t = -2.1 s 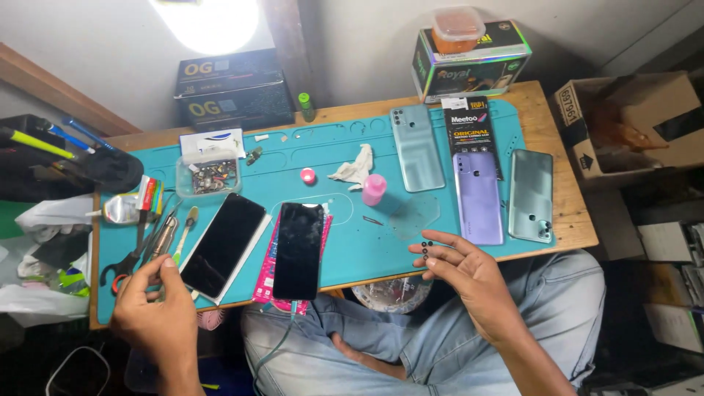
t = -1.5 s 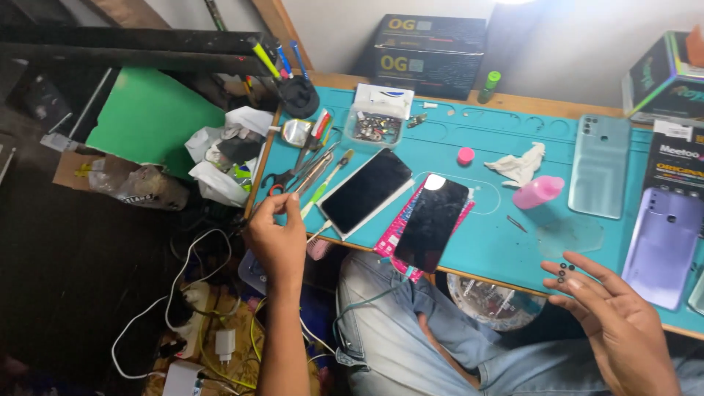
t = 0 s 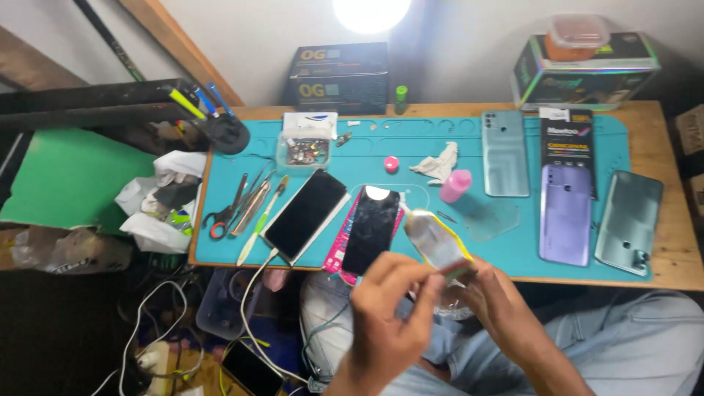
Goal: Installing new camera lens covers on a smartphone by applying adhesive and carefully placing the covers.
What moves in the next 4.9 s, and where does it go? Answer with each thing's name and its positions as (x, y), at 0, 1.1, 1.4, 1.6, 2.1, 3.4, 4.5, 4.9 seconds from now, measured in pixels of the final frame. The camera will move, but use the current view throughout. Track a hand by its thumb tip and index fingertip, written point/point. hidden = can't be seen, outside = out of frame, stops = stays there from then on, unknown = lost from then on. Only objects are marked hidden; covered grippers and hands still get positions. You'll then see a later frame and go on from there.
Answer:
yellow and silver glue tube: (438, 242) (535, 307) (532, 300) (532, 286) (532, 247) (437, 272) (505, 290) (510, 291)
camera lens cover with black rings: hidden hidden hidden hidden hidden (531, 283) (546, 297) (545, 298)
small white glue cap: (404, 207) hidden hidden hidden (458, 220) stops
left hand: (434, 277)/(437, 277) (509, 299)/(489, 314) (494, 286)/(465, 310) (455, 241)/(435, 277) (544, 285)/(546, 270) (448, 278)/(437, 251) (522, 299)/(516, 304) (523, 299)/(524, 294)
right hand: (485, 267)/(434, 270) (562, 283)/(521, 301) (563, 279)/(525, 292) (572, 271)/(537, 290) (549, 266)/(520, 266) (545, 294)/(518, 263) (563, 271)/(498, 261) (562, 270)/(496, 263)

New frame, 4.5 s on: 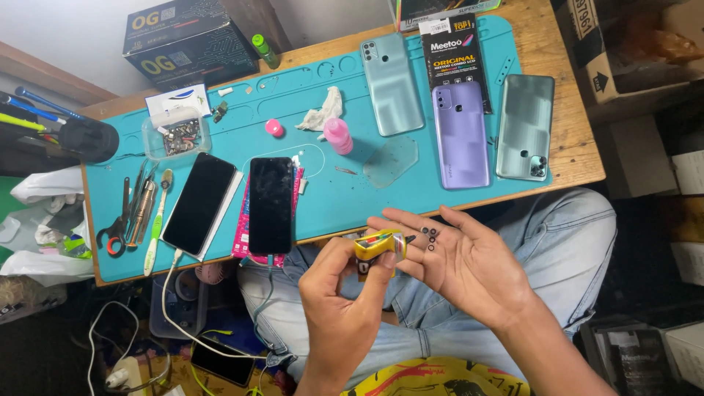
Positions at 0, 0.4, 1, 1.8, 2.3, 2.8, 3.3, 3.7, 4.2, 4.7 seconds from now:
yellow and silver glue tube: (381, 244) (386, 243) (385, 241) (383, 242) (383, 244) (382, 244) (381, 245) (378, 244) (177, 383) (250, 241)
left hand: (390, 251)/(387, 258) (394, 250)/(395, 244) (394, 248)/(392, 249) (390, 248)/(391, 246) (389, 250)/(391, 246) (389, 250)/(391, 245) (388, 249)/(391, 244) (387, 252)/(387, 252) (125, 385)/outside (231, 255)/(242, 230)

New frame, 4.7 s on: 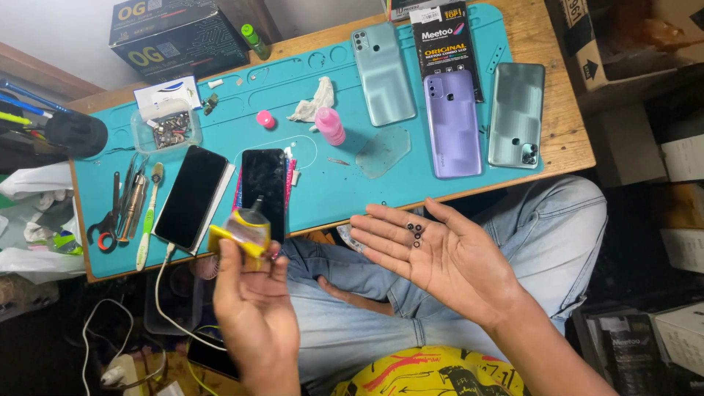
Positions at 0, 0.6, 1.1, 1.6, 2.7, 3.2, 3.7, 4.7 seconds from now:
yellow and silver glue tube: (244, 233) (342, 241) (375, 255) stops
left hand: (226, 247)/(236, 223) (351, 259)/(353, 244) (384, 261)/(382, 265) (388, 256)/(386, 253) stops

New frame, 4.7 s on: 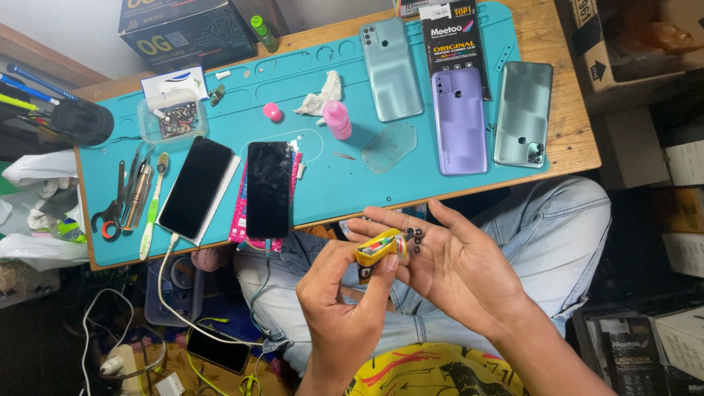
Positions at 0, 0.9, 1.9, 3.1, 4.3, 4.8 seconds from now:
yellow and silver glue tube: (381, 249) (380, 249) (369, 188) (361, 174) stops
camera lens cover with black rings: (416, 238) (414, 238) (403, 184) (394, 167) stops
left hand: (388, 254)/(386, 250) (386, 255)/(383, 254) (375, 194)/(375, 199) (368, 180)/(366, 180) stops
right hand: (429, 198)/(363, 212) (426, 199)/(361, 212) (415, 144)/(354, 161) (403, 127)/(346, 146) stops

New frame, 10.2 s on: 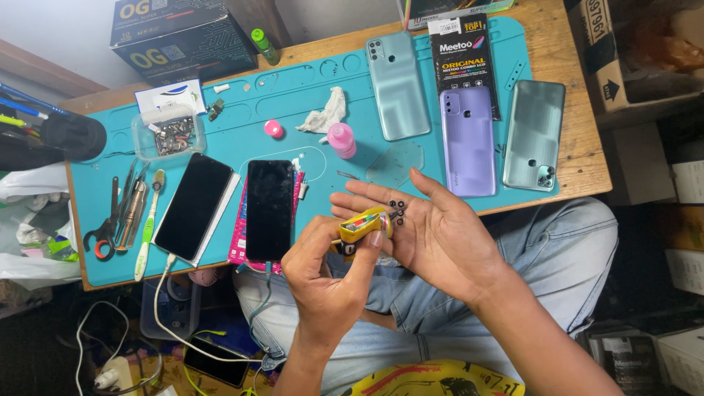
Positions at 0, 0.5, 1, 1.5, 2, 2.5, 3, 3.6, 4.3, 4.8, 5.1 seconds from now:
yellow and silver glue tube: (364, 225) (367, 227) (358, 226) (362, 232) (363, 231) (362, 233) (361, 233) (216, 217) (361, 248) (410, 250) (400, 249)
camera lens cover with black rings: (398, 210) (400, 211) (401, 209) (402, 208) (401, 208) (402, 208) (401, 209) (408, 210) (413, 209) (435, 207) (422, 205)
left hand: (372, 230)/(370, 231) (376, 231)/(372, 234) (368, 234)/(365, 236) (373, 236)/(369, 241) (373, 236)/(369, 241) (370, 235)/(368, 242) (371, 237)/(367, 243) (215, 227)/(205, 213) (371, 265)/(348, 252) (429, 305)/(427, 289) (382, 247)/(375, 287)
right hand: (410, 169)/(347, 184) (411, 170)/(348, 184) (413, 169)/(350, 182) (414, 168)/(352, 180) (414, 170)/(352, 181) (413, 169)/(352, 181) (413, 169)/(352, 180) (421, 167)/(357, 184) (426, 179)/(381, 174) (438, 181)/(406, 172) (422, 179)/(390, 171)

